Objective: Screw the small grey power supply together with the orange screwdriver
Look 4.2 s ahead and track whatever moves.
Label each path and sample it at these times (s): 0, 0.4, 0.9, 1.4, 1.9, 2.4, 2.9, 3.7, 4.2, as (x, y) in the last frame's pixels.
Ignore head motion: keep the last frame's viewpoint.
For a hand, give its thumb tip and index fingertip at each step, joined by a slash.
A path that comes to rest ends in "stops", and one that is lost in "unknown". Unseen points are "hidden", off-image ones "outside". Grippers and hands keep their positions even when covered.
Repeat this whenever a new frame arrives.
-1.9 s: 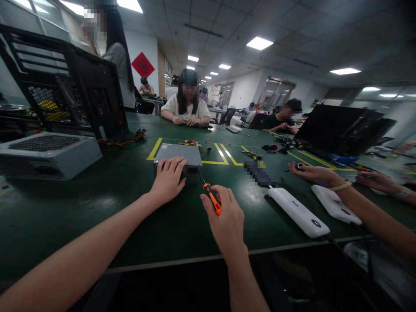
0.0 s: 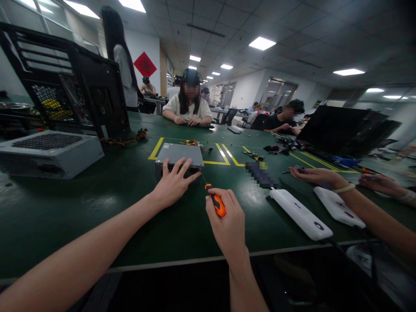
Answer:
orange and black screwdriver: (214, 197) (201, 197) (195, 197) (196, 199) (197, 197) (200, 196) (199, 198) stops
left hand: (186, 182)/(200, 173) (188, 184)/(200, 176) (188, 184)/(198, 177) (189, 183)/(198, 177) (189, 184)/(198, 178) (180, 179)/(185, 180) (183, 172)/(187, 161) stops
right hand: (210, 198)/(209, 193) (199, 200)/(196, 194) (187, 200)/(191, 193) (190, 202)/(192, 196) (192, 200)/(196, 191) (196, 198)/(199, 193) (199, 201)/(194, 193) (190, 199)/(196, 193) (194, 202)/(191, 196)

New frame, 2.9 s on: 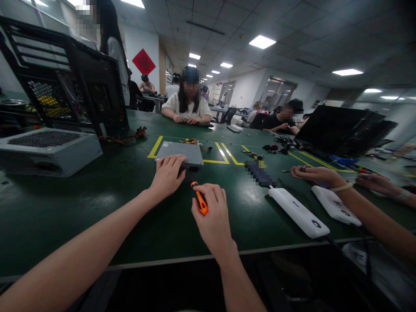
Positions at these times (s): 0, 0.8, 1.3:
right hand: (199, 199)/(194, 191) (189, 197)/(196, 191) (194, 200)/(191, 194)

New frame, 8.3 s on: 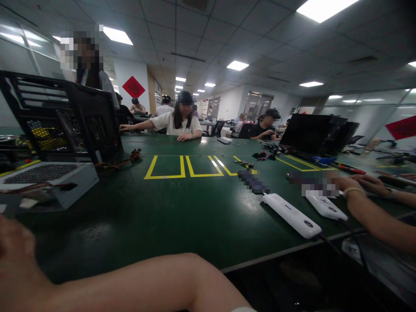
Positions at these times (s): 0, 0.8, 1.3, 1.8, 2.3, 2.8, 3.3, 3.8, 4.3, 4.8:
small grey power supply: hidden (142, 137) (192, 181) stops
orange and black screwdriver: hidden (186, 122) (211, 170) (220, 180) (226, 186) (222, 177) (238, 210) (215, 233) (213, 242) (212, 249)

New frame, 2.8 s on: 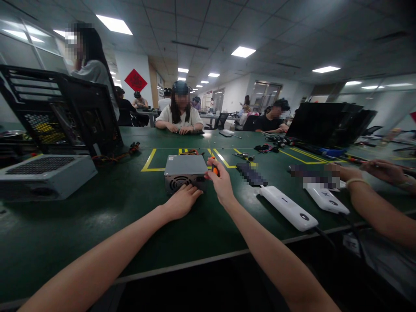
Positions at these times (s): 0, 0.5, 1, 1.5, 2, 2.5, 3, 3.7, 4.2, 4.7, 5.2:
orange and black screwdriver: (214, 168) (226, 201) (201, 223) (197, 232) (196, 238) (193, 240) (193, 240) (210, 196) (210, 185) (209, 197) (200, 221)
left hand: (197, 197)/(203, 195) (179, 185)/(184, 181) (174, 187)/(178, 172) (175, 183)/(183, 179) (179, 189)/(186, 182) (178, 184)/(188, 184) (180, 191)/(189, 182) (170, 178)/(171, 167) (168, 177)/(171, 171) (166, 181)/(168, 172) (178, 191)/(186, 180)
right hand: (208, 172)/(208, 160) (223, 203)/(222, 192) (200, 233)/(200, 219) (197, 239)/(197, 225) (193, 247)/(193, 229) (189, 238)/(190, 227) (191, 235)/(189, 228) (208, 191)/(208, 186) (208, 178)/(211, 174) (206, 193)/(205, 189) (200, 214)/(200, 214)

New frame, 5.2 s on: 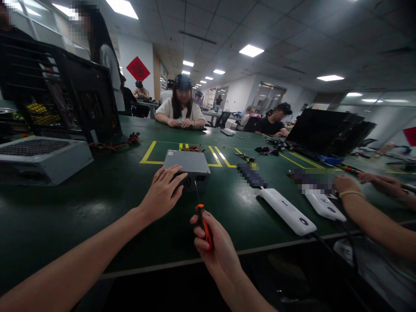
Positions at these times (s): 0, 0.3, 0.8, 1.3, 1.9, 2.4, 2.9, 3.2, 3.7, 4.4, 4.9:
orange and black screwdriver: (203, 219) (202, 216) (199, 214) (205, 211) (206, 200) (204, 203) (200, 210) (195, 205) (195, 208) (199, 207) (195, 208)
left hand: (180, 186)/(189, 175) (180, 186)/(188, 176) (180, 188)/(188, 179) (180, 189)/(188, 181) (181, 191)/(187, 182) (181, 187)/(188, 174) (182, 179)/(189, 168) (178, 177)/(185, 167) (175, 178)/(182, 167) (178, 178)/(184, 167) (179, 178)/(184, 167)
right hand: (203, 212)/(203, 212) (201, 209)/(201, 209) (196, 215)/(198, 207) (201, 219)/(205, 197) (209, 212)/(201, 196) (206, 225)/(198, 209) (195, 245)/(193, 222) (190, 238)/(187, 222) (193, 238)/(187, 217) (194, 233)/(195, 210) (192, 236)/(191, 211)

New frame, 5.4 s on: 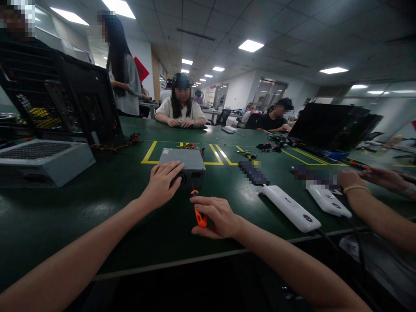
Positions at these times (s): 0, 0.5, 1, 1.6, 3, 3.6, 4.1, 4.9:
right hand: (193, 235)/(194, 210) (195, 231)/(195, 207) (198, 233)/(191, 212) (189, 237)/(186, 215) (201, 225)/(195, 215) (197, 232)/(196, 213) (196, 237)/(193, 211) (195, 239)/(194, 211)

